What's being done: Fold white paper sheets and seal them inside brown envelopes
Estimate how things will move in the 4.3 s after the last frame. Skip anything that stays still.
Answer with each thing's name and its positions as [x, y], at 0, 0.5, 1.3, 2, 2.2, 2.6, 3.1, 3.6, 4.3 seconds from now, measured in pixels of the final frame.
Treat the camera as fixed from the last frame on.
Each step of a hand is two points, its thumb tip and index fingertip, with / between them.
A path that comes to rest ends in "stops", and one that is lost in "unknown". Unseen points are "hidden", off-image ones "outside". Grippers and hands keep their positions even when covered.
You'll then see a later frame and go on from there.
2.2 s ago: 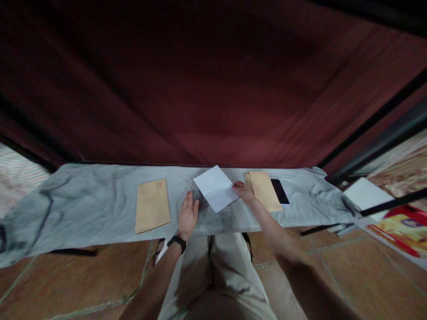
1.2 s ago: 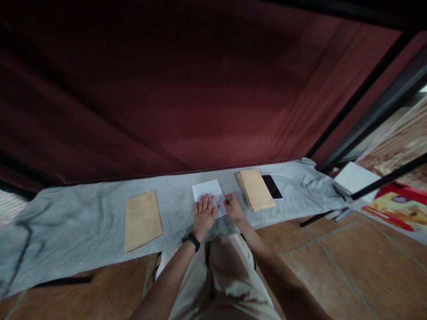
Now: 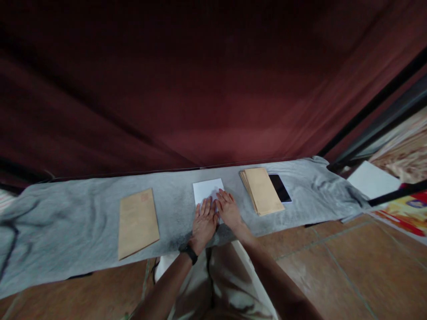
left hand: [216, 215]/[216, 203] [212, 199]/[210, 188] [216, 222]/[215, 210] [216, 222]/[214, 208] [216, 222]/[215, 208] [217, 223]/[215, 208] [208, 230]/[200, 215] [221, 211]/[220, 199] [212, 220]/[208, 206]
right hand: [220, 202]/[217, 196] [220, 206]/[218, 195] [204, 200]/[204, 190] [217, 192]/[219, 182] [222, 194]/[225, 184] [222, 218]/[220, 205] [223, 218]/[223, 205] stops

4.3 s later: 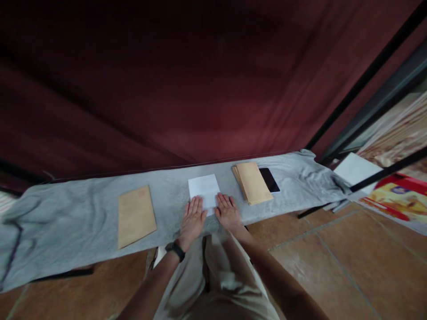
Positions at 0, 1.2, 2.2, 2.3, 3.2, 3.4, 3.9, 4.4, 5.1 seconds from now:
left hand: [205, 212]/[202, 199] [211, 205]/[209, 194] [211, 230]/[212, 212] [211, 230]/[212, 212] [211, 229]/[212, 211] [211, 229]/[212, 210] [211, 229]/[213, 211] [211, 229]/[213, 211] [208, 229]/[204, 210]
right hand: [216, 209]/[216, 197] [217, 209]/[216, 197] [219, 209]/[217, 197] [217, 205]/[214, 195] [194, 191]/[190, 184] [197, 185]/[194, 178] [211, 206]/[207, 197] [220, 211]/[217, 199] [219, 210]/[217, 199]

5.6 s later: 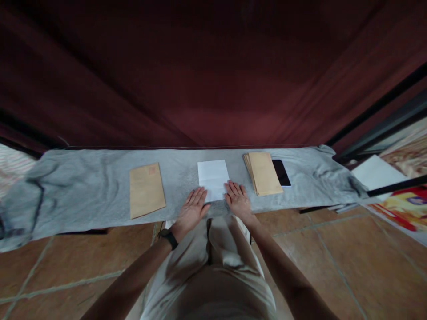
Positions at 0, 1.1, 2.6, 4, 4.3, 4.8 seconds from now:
left hand: [209, 206]/[208, 192] [200, 203]/[207, 195] [196, 181]/[187, 170] [222, 176]/[223, 167] [223, 173]/[222, 163] [216, 172]/[214, 162]
right hand: [226, 195]/[226, 185] [229, 196]/[227, 187] [219, 200]/[219, 203] [224, 199]/[222, 189] stops

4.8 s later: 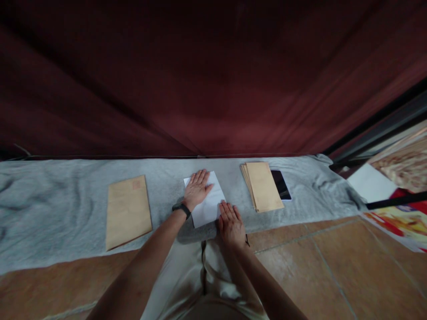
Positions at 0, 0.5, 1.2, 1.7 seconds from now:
left hand: [212, 185]/[209, 174] [203, 185]/[200, 173] [209, 208]/[209, 194] [209, 209]/[210, 195]
right hand: [220, 219]/[219, 205] [220, 218]/[219, 205] [217, 207]/[215, 197] [215, 201]/[215, 190]

